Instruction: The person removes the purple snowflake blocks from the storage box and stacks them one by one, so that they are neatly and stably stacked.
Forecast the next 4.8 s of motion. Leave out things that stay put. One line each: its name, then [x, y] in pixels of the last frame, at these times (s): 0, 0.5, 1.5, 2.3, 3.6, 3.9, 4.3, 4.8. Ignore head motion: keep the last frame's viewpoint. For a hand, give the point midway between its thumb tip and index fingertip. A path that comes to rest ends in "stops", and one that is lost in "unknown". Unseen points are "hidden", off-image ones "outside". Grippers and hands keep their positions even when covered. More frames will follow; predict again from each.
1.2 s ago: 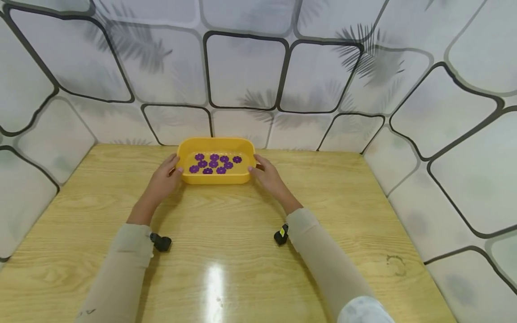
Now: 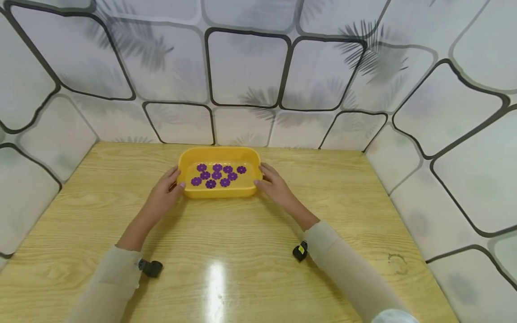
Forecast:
yellow plastic storage box: [220, 172] [219, 182] [218, 187] stops
left hand: [182, 175] [180, 186] [177, 182] stops
right hand: [257, 172] [257, 184] [258, 190] [258, 194] [238, 173] [225, 177] [215, 183] [213, 185]

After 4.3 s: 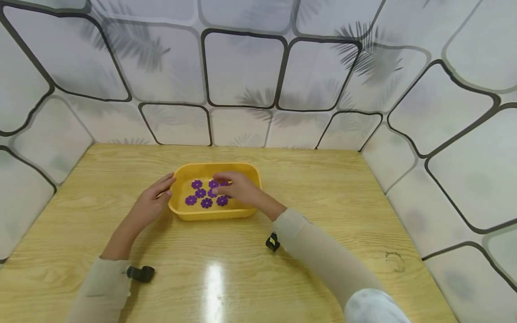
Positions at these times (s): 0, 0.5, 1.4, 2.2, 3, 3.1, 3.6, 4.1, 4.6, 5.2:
purple snowflake block: [212, 193] [212, 193] [212, 193] [212, 196] [213, 195] [212, 195] [211, 195] [210, 192] [210, 186] [233, 185]
right hand: [213, 184] [211, 186] [211, 193] [211, 195] [210, 195] [210, 195] [208, 196] [206, 193] [206, 187] [230, 185]

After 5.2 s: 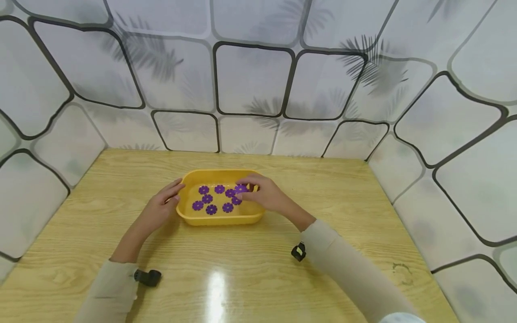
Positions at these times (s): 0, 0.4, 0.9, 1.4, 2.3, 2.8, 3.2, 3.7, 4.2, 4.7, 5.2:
purple snowflake block: [241, 189] [265, 190] [292, 198] [294, 203] stops
right hand: [237, 190] [261, 192] [287, 198] [290, 203] [290, 202] [277, 185] [255, 181] [233, 187] [231, 191] [225, 192] [228, 195]

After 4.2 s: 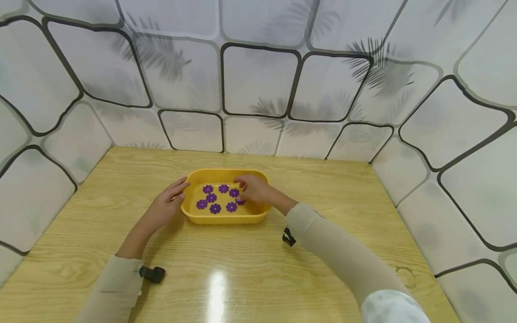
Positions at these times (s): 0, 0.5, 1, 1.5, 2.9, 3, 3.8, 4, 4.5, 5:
purple snowflake block: [241, 200] [236, 199] [235, 199] [234, 198] [230, 191] [230, 191] [229, 192] [229, 193] [232, 190] [253, 189]
right hand: [235, 190] [230, 192] [232, 195] [233, 200] [226, 191] [226, 190] [225, 194] [225, 195] [229, 192] [249, 190]

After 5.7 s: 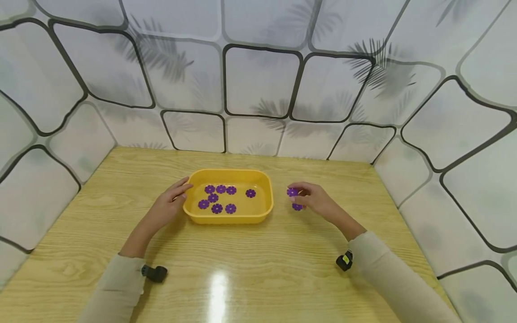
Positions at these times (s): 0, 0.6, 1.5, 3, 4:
purple snowflake block: [292, 192] [300, 202] [298, 205] [297, 205] hidden
right hand: [289, 192] [296, 201] [294, 204] [294, 204] [256, 181]

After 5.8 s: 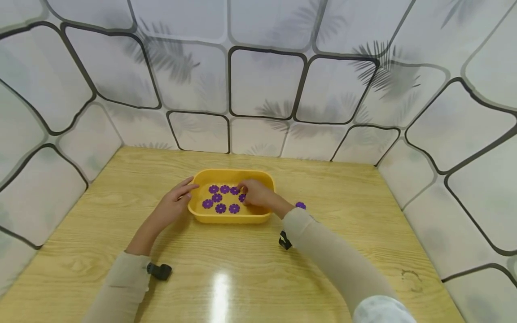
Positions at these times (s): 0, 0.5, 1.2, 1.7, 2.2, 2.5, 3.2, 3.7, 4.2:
dark purple snowflake block: [242, 197] [240, 196] [240, 196] [240, 195] [237, 191] [235, 191] [228, 199] stops
right hand: [240, 197] [239, 197] [239, 196] [239, 196] [234, 193] [234, 191] [234, 192] [227, 198] [227, 199]

